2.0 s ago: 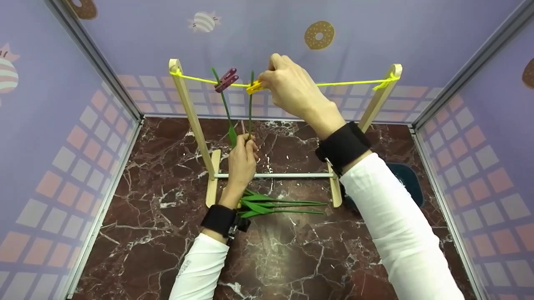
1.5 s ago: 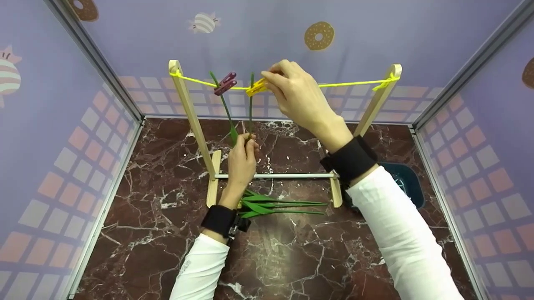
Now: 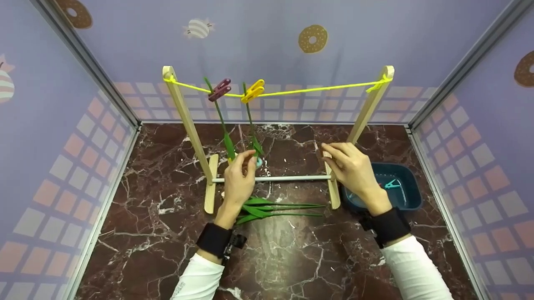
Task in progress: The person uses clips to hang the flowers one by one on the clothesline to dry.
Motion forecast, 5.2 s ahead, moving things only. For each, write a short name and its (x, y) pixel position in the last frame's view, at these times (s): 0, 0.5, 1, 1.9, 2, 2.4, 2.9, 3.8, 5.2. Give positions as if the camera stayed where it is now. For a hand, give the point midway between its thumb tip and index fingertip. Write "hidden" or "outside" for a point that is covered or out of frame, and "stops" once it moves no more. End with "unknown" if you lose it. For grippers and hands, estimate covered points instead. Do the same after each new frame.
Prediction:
yellow clothespin: hidden (366, 186) (366, 186) (365, 186) (364, 186) (362, 189) (357, 190) (358, 178) (327, 165)
left hand: (253, 152) (263, 165) (269, 176) (278, 192) (279, 194) (281, 198) (281, 201) (279, 209) (274, 211)
right hand: (321, 149) (354, 157) (365, 172) (363, 182) (363, 182) (360, 184) (358, 186) (358, 177) (329, 162)

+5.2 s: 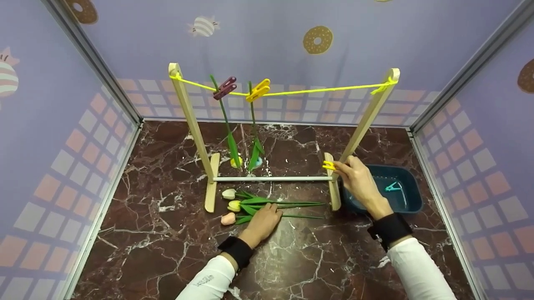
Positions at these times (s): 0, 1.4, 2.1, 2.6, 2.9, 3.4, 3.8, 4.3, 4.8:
yellow clothespin: (330, 166) (331, 160) (326, 163) (323, 165) (322, 165) (324, 161) (321, 159) (317, 146) (310, 112)
pink tulip: (271, 216) (271, 188) (270, 167) (272, 149) (270, 143) stops
left hand: (275, 211) (267, 189) (271, 165) (270, 148) (271, 141) stops
right hand: (331, 164) (332, 160) (327, 162) (324, 163) (324, 164) (326, 160) (324, 156) (320, 143) (314, 109)

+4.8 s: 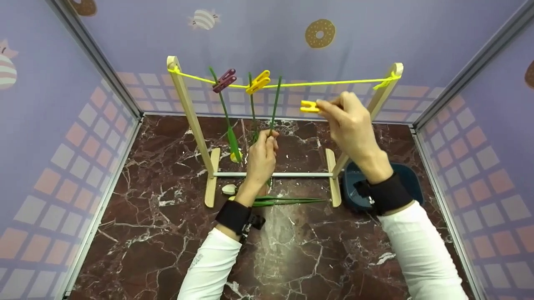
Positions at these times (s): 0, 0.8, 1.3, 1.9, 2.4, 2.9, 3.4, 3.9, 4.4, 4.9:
yellow clothespin: (311, 107) (291, 80) (284, 87) (283, 92) (284, 93) (286, 91) stops
left hand: (272, 132) (273, 132) (273, 133) (273, 133) (274, 133) (276, 133) (272, 135) (270, 140) (268, 155) (264, 169)
right hand: (315, 103) (293, 75) (287, 81) (283, 85) (282, 82) (293, 83) (308, 116) (312, 146) (332, 159) (360, 171)

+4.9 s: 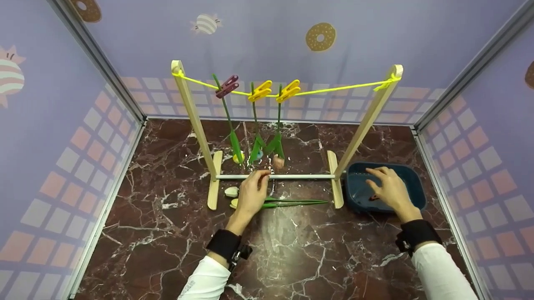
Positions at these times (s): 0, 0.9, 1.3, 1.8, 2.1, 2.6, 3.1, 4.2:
red clothespin: (375, 197) (376, 197) (376, 196) (375, 196) (375, 195) (375, 195) (375, 185) (360, 173)
left hand: (267, 171) (270, 187) (275, 193) (279, 199) (279, 200) (280, 202) (280, 203) (277, 205)
right hand: (363, 172) (372, 190) (374, 189) (374, 189) (374, 190) (376, 192) (374, 182) (358, 171)

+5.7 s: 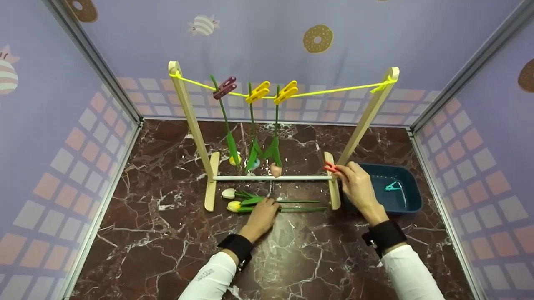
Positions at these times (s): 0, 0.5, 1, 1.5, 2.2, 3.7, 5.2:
red clothespin: (331, 168) (333, 164) (336, 165) (332, 167) (330, 169) (326, 168) (327, 105)
yellow tulip: (276, 209) (277, 202) (277, 191) (277, 181) (282, 163) (288, 141) (288, 139)
left hand: (274, 205) (272, 201) (272, 190) (274, 180) (280, 161) (288, 140) (287, 139)
right hand: (333, 166) (334, 164) (336, 165) (333, 166) (330, 168) (327, 166) (329, 100)

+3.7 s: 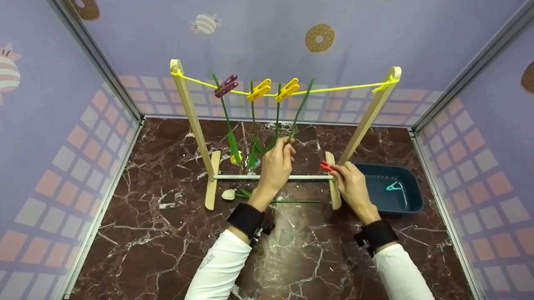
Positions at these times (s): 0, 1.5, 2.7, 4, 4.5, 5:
red clothespin: (327, 167) (328, 104) (311, 94) stops
yellow tulip: (290, 140) (289, 138) (290, 139) (300, 132) stops
left hand: (289, 139) (288, 138) (290, 139) (293, 138) (290, 146) (284, 158)
right hand: (328, 166) (331, 99) (312, 86) (326, 88) (334, 120) (348, 144)

